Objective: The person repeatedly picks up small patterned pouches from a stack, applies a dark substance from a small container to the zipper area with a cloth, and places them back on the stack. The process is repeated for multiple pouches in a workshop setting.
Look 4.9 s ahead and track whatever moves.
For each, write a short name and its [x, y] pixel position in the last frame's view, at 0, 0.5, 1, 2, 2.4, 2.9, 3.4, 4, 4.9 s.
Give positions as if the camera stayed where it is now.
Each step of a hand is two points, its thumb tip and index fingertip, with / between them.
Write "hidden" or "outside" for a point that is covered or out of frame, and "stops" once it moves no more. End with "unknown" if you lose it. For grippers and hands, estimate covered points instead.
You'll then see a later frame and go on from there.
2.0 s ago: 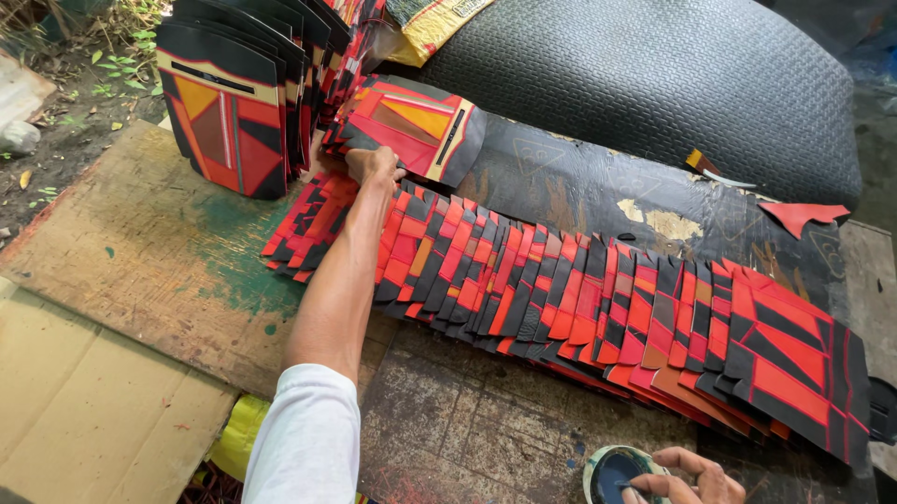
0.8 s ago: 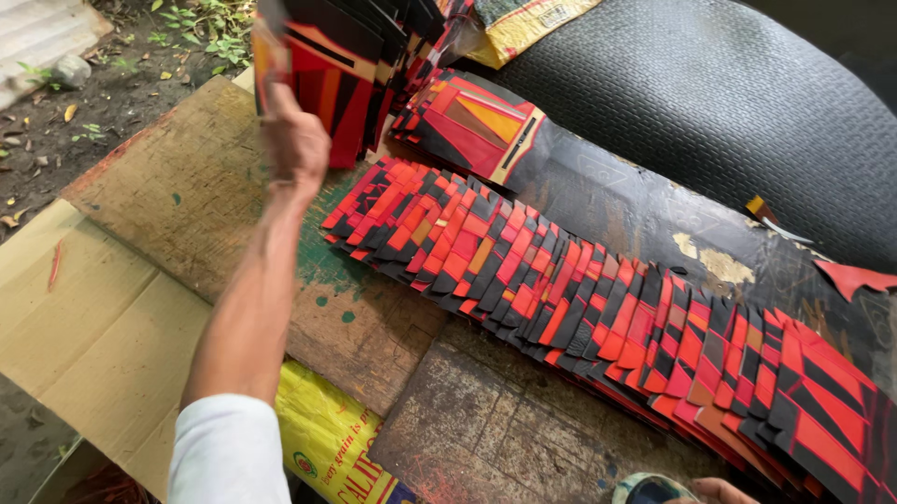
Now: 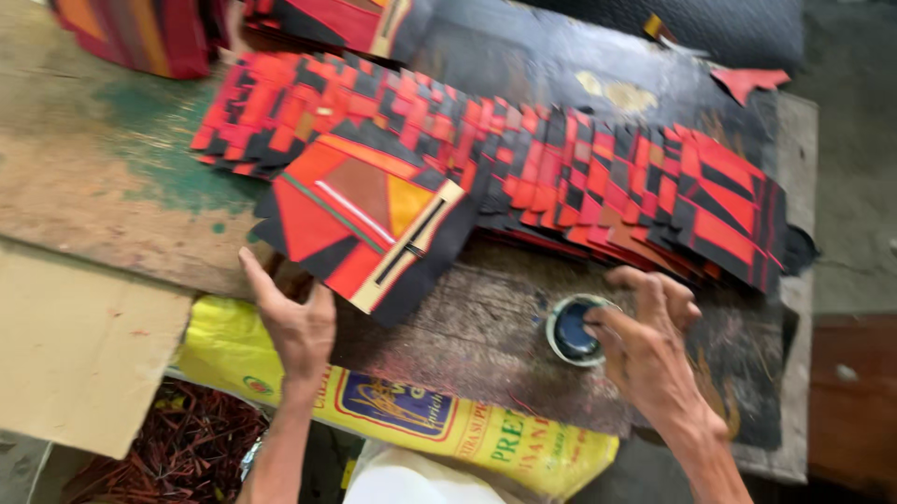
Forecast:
patchwork zipper pouch with brown and yellow triangles: [364, 221] [371, 228] [420, 256] [471, 292] [483, 304] [485, 317] [482, 318] [490, 303] [489, 288]
small dark blue applicator cloth: [589, 321] [587, 320] [601, 318] [603, 310] [595, 307] [614, 295] [621, 297] [594, 324] [586, 333]
left hand: [324, 274]/[268, 250] [352, 277]/[350, 251] [407, 302]/[410, 273] [452, 350]/[464, 323] [458, 360]/[466, 324] [448, 375]/[454, 329] [445, 372]/[457, 342] [467, 360]/[476, 336] [471, 352]/[474, 315]
right hand: [599, 336]/[595, 323] [597, 334]/[590, 322] [599, 338]/[604, 319] [601, 322]/[612, 307] [600, 320]/[595, 314] [616, 310]/[613, 304] [634, 308]/[633, 304] [596, 341]/[593, 337] [593, 343]/[590, 339]

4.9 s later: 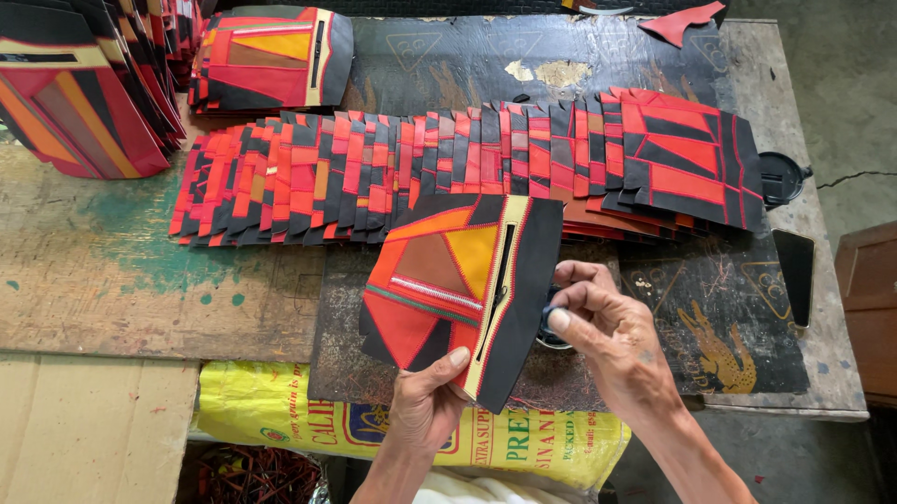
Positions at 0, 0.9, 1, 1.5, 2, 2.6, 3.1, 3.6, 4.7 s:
patchwork zipper pouch with brown and yellow triangles: [460, 291] [459, 265] [462, 263] [455, 254] [463, 272] [466, 284] [467, 312] [468, 304] [274, 26]
small dark blue applicator cloth: [548, 312] [542, 313] [546, 307] [529, 350] [542, 313] [556, 283] [583, 260] [571, 281] [574, 314]
left hand: [454, 357]/[454, 321] [469, 328]/[463, 296] [470, 328]/[462, 295] [467, 319]/[463, 294] [469, 337]/[465, 305] [465, 349]/[465, 311] [450, 372]/[458, 344] [449, 368]/[454, 329] [317, 50]/[316, 48]
right hand: [556, 321]/[555, 317] [552, 324]/[549, 318] [552, 323]/[547, 319] [534, 361]/[536, 356] [553, 319]/[547, 318] [564, 294]/[552, 296] [594, 267]/[584, 265] [580, 287]/[569, 274] [574, 319]/[585, 308]

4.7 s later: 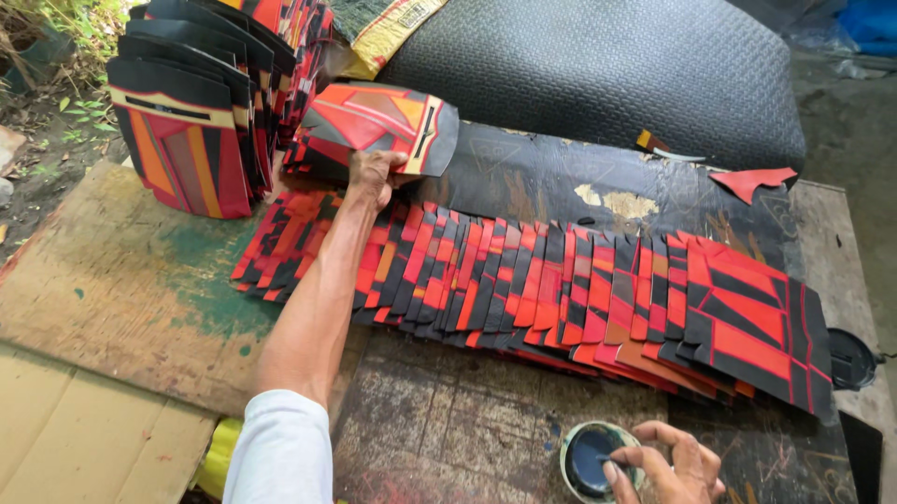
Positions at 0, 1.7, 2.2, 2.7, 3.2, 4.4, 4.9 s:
patchwork zipper pouch with brown and yellow triangles: [378, 126] [368, 150] stops
patchwork zipper pouch with orange and brown stripes: [179, 143] [109, 131] [366, 328] [375, 326] [414, 370] [477, 424] [480, 442]
small dark blue applicator cloth: [607, 461] hidden [608, 455] [597, 453] [608, 465] [572, 443] [609, 427]
left hand: [407, 147]/[407, 145] [142, 197]/[123, 162] [332, 359]/[256, 341] [342, 356]/[353, 342] [419, 423]/[421, 402] [449, 481]/[467, 456] [446, 503]/[459, 448]
right hand: [605, 466]/[620, 458] [630, 443]/[635, 427] [618, 468]/[611, 452] [614, 472]/[603, 456] [604, 480]/[608, 464] [584, 459]/[579, 450] [616, 444]/[612, 433]

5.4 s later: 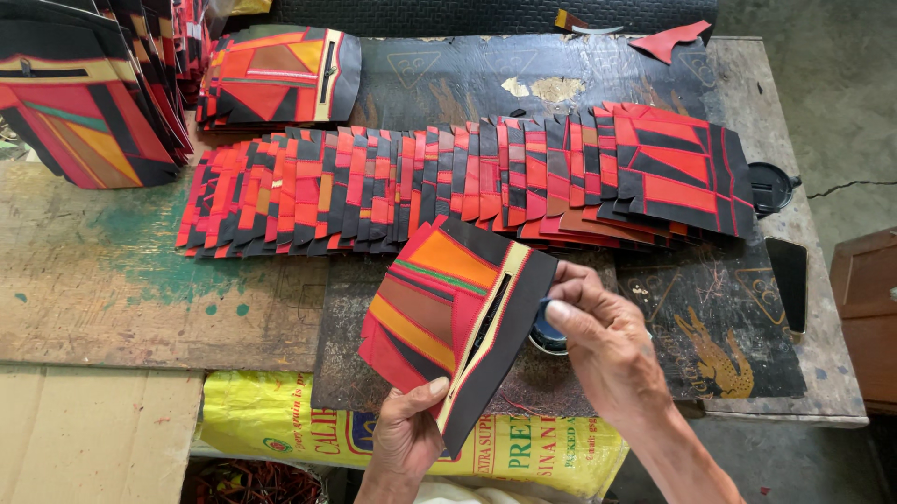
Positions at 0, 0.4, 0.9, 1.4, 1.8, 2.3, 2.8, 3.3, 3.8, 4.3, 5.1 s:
patchwork zipper pouch with orange and brown stripes: [454, 322] [457, 316] [464, 298] [460, 274] [458, 263] [455, 258] [457, 261] [469, 285] [473, 305] [396, 247] [282, 53]
small dark blue applicator cloth: [548, 304] [564, 283] [558, 294] [533, 331] [532, 330] [529, 344] [524, 345] [562, 280] [593, 260] [598, 296] [577, 322]
left hand: [438, 384]/[443, 341] [440, 378]/[445, 342] [452, 363]/[452, 327] [462, 338]/[462, 316] [468, 320]/[464, 300] [469, 308]/[468, 298] [467, 313]/[469, 302] [470, 340]/[476, 324] [457, 368]/[465, 352] [389, 328]/[372, 274] [319, 61]/[315, 63]
right hand: [562, 308]/[554, 299] [576, 292]/[566, 282] [563, 312]/[556, 306] [547, 333]/[542, 328] [537, 340]/[537, 334] [536, 352]/[538, 349] [529, 353]/[530, 348] [572, 290]/[566, 286] [605, 268]/[594, 256] [602, 302]/[605, 288] [580, 324]/[594, 315]

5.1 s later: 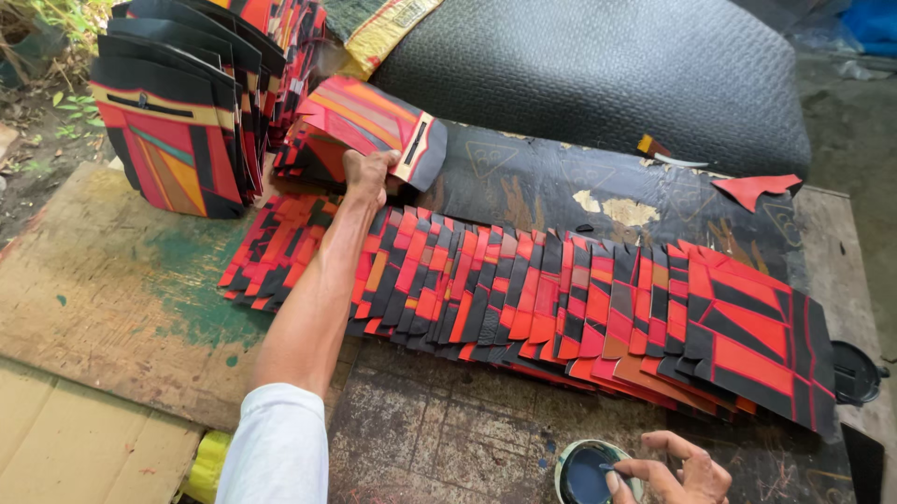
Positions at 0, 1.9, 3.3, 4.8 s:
patchwork zipper pouch with green wedge: [168, 140] [122, 126] [400, 373] [477, 444]
small dark blue applicator cloth: [607, 469] [657, 456] [605, 478] [588, 473]
left hand: [402, 138]/[398, 139] [110, 172]/[94, 143] [393, 430]/[395, 398] outside/[464, 458]
right hand: [610, 473]/[628, 467] [659, 456]/[669, 447] [612, 500]/[608, 475] [596, 494]/[594, 487]

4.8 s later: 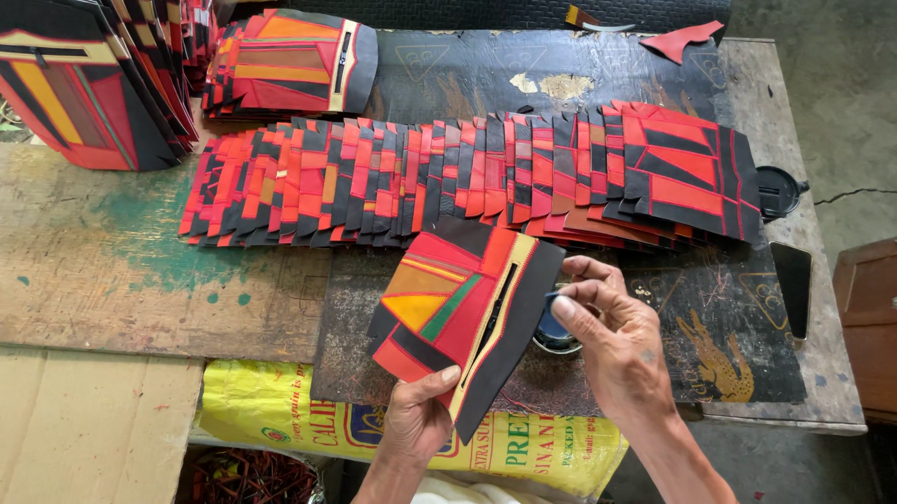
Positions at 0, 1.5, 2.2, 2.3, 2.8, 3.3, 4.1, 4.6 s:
patchwork zipper pouch with green wedge: [462, 319] [475, 303] [473, 270] [471, 263] [471, 261] [476, 282] [480, 327] [335, 2]
small dark blue applicator cloth: [552, 297] [570, 305] [548, 327] [539, 341] [548, 327] [560, 311] [606, 283] [592, 310]
left hand: [451, 372]/[452, 330] [466, 354]/[467, 312] [471, 326]/[476, 309] [473, 315]/[478, 306] [471, 318]/[473, 303] [474, 336]/[470, 302] [452, 370]/[465, 326] [368, 54]/[362, 51]
right hand: [561, 310]/[559, 307] [579, 317]/[576, 311] [554, 339]/[551, 333] [547, 351]/[545, 347] [551, 340]/[551, 333] [567, 322]/[565, 312] [625, 294]/[601, 267] [603, 319]/[603, 313]

